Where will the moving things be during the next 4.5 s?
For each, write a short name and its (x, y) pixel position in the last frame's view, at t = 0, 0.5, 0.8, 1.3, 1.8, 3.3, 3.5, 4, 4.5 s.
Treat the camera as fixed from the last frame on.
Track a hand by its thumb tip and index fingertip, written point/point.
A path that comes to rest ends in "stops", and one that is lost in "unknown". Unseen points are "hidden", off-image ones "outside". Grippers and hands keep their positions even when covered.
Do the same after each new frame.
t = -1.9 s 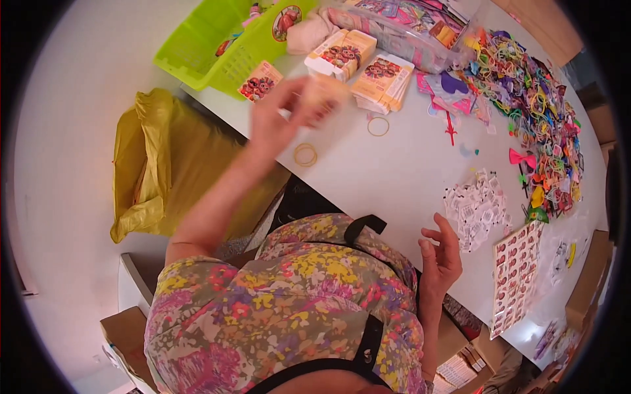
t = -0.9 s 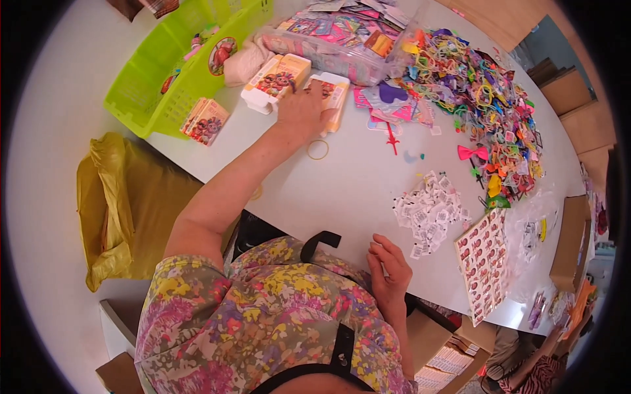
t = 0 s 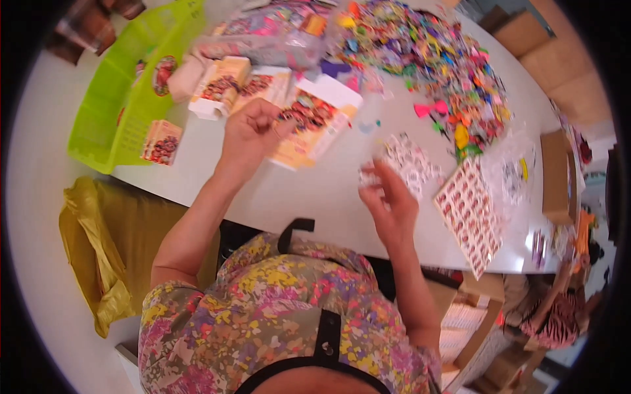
orange cartoon box: (311, 120) (351, 205) (354, 217) (354, 234) (354, 243) (359, 251) (358, 250) (359, 251) (360, 255)
left hand: (284, 122)/(276, 121) (358, 217)/(372, 199) (358, 213)/(358, 188) (345, 234)/(354, 204) (352, 213)/(356, 208) (346, 251)/(357, 228) (343, 246)/(354, 223) (341, 247)/(355, 227) (345, 249)/(358, 233)
right hand: (366, 187)/(365, 174) (370, 198)/(371, 189) (373, 207)/(370, 205) (374, 219)/(374, 209) (375, 222)/(370, 217) (374, 256)/(376, 237) (381, 251)/(381, 237) (387, 255)/(380, 245) (372, 268)/(373, 253)

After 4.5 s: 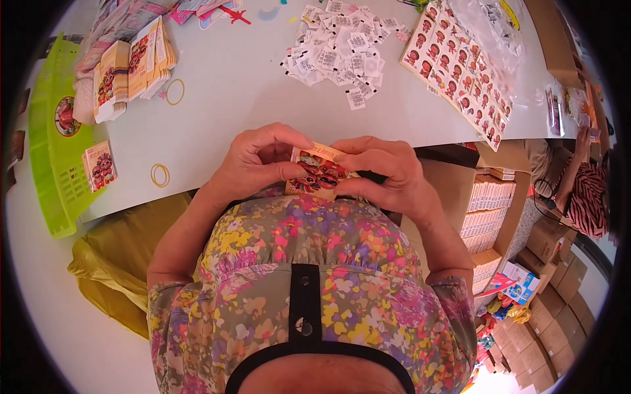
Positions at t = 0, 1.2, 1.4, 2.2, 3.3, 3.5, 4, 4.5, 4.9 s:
orange cartoon box: (317, 171) (274, 103) (259, 87) (267, 94) (250, 84) (244, 80) (243, 77) stops
pink plastic bow: outside outside outside outside (221, 57) (226, 53) stops
left hand: (300, 170)/(308, 143) (275, 121)/(253, 74) (271, 108)/(241, 64) (276, 116)/(248, 69) (265, 97)/(224, 65) (262, 90)/(215, 65) (267, 91)/(217, 65) (266, 92)/(217, 63) (263, 86)/(213, 62)
right hand: (344, 181)/(334, 162) (323, 82)/(316, 79) (360, 48)/(369, 39) outside (257, 66)/(254, 59) (259, 58)/(256, 54) outside outside outside

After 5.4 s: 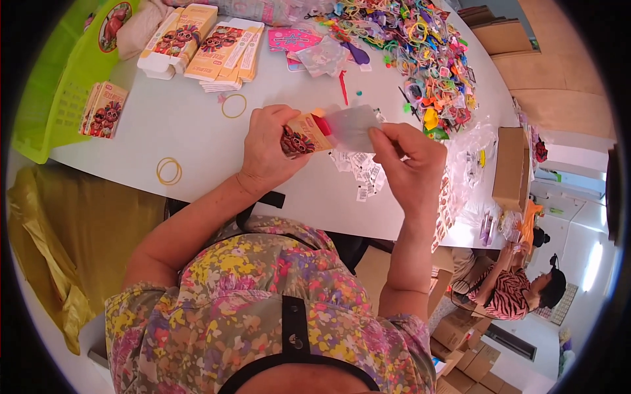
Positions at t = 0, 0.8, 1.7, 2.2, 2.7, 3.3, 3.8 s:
orange cartoon box: (306, 136) (289, 138) (277, 134) (275, 135) (287, 140) (298, 136) (301, 141)
pink plastic bow: (321, 125) hidden (289, 134) (287, 136) hidden hidden hidden
silvery gray card: (353, 129) (321, 122) hidden hidden (296, 132) (307, 129) (313, 131)
small cartoon sticker: hidden hidden hidden (438, 191) (443, 179) (384, 169) (402, 166)
left hand: (305, 149)/(295, 112) (302, 154)/(287, 115) (290, 151)/(275, 105) (288, 153)/(274, 106) (298, 157)/(284, 112) (305, 157)/(290, 110) (307, 161)/(299, 116)
right hand: (375, 131)/(378, 129) (344, 140)/(340, 125) (420, 183)/(429, 180) (436, 188)/(441, 188) (443, 180)/(441, 178) (388, 176)/(391, 170) (392, 175)/(391, 170)

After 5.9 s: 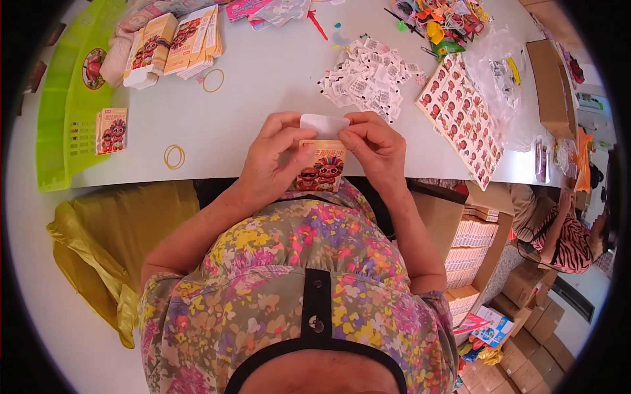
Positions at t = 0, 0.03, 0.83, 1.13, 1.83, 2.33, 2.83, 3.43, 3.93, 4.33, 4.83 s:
orange cartoon box: (113, 131) (113, 131) (113, 131) (113, 131) hidden hidden (115, 132) (353, 137) (446, 202) (479, 221) hidden
orange cartoon box: (320, 163) (320, 163) (316, 164) (310, 151) (119, 124) (120, 124) (107, 132) (346, 151) (438, 201) (484, 218) hidden
left hand: (311, 158)/(312, 133) (311, 151)/(311, 128) (308, 161)/(307, 148) (297, 158)/(285, 125) (130, 129)/(108, 112) (133, 128)/(103, 112) (129, 141)/(111, 127) (331, 153)/(350, 120) (366, 177)/(395, 149) (357, 172)/(385, 156) (362, 174)/(386, 164)
right hand: (340, 141)/(339, 131) (340, 139)/(339, 128) (341, 160)/(336, 150) (337, 162)/(332, 136) (333, 151)/(329, 130) (340, 152)/(332, 137) (337, 156)/(332, 140) (351, 169)/(366, 127) (441, 215)/(450, 206) (488, 219)/(484, 224) (479, 207)/(479, 213)

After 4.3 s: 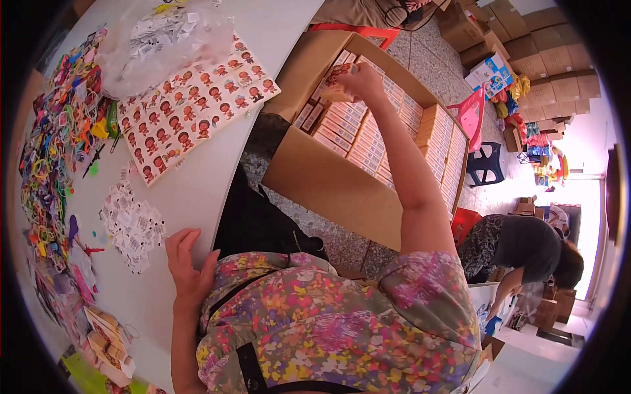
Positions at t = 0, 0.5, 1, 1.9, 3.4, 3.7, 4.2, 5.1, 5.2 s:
orange cartoon box: (107, 334) (107, 334) (107, 334) (111, 313) (179, 297) (185, 303) (186, 307) (189, 312) (188, 313)
left hand: (211, 253)/(197, 231) (214, 251)/(203, 233) (183, 282)/(166, 272) (122, 310)/(111, 317) (179, 296)/(155, 287) (167, 295)/(156, 291) (161, 295)/(161, 291) (186, 305)/(175, 299) (187, 307)/(177, 301)
right hand: (341, 75)/(348, 78) (330, 75)/(340, 74) (356, 60)/(358, 51) (194, 181)/(177, 182) (174, 271)/(163, 261) (167, 264)/(160, 261) (173, 269)/(169, 271) (190, 279)/(179, 278) (195, 284)/(184, 283)

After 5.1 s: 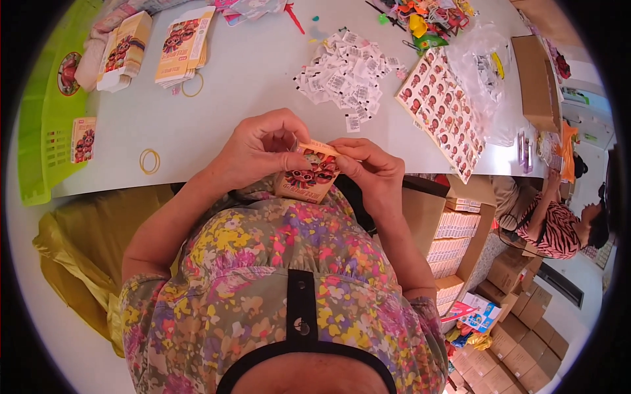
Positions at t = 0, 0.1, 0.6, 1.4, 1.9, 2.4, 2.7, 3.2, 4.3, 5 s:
orange cartoon box: (308, 173) (306, 173) (320, 120) (246, 111) (277, 114) (283, 110) (278, 106) (281, 109) (265, 73) (275, 85)
silvery gray card: hidden hidden outside outside outside outside outside outside (319, 2) (282, 66)
pale patterned card: outside outside outside outside outside (244, 5) hidden hidden (255, 36) (255, 36)
left hand: (302, 163)/(303, 147) (301, 166)/(301, 150) (305, 148)/(301, 89) (274, 139)/(244, 79) (297, 143)/(271, 83) (302, 140)/(278, 81) (290, 132)/(272, 75) (290, 130)/(277, 77) (280, 94)/(249, 56) (285, 99)/(262, 60)
right hand: (338, 163)/(336, 149) (333, 169)/(332, 157) (355, 123)/(352, 112) (347, 80)/(352, 72) (306, 21)/(301, 13) (269, 11)/(267, 6) (266, 15)/outside (265, 21)/(281, 8) (348, 7)/(353, 18) (311, 85)/(304, 68)

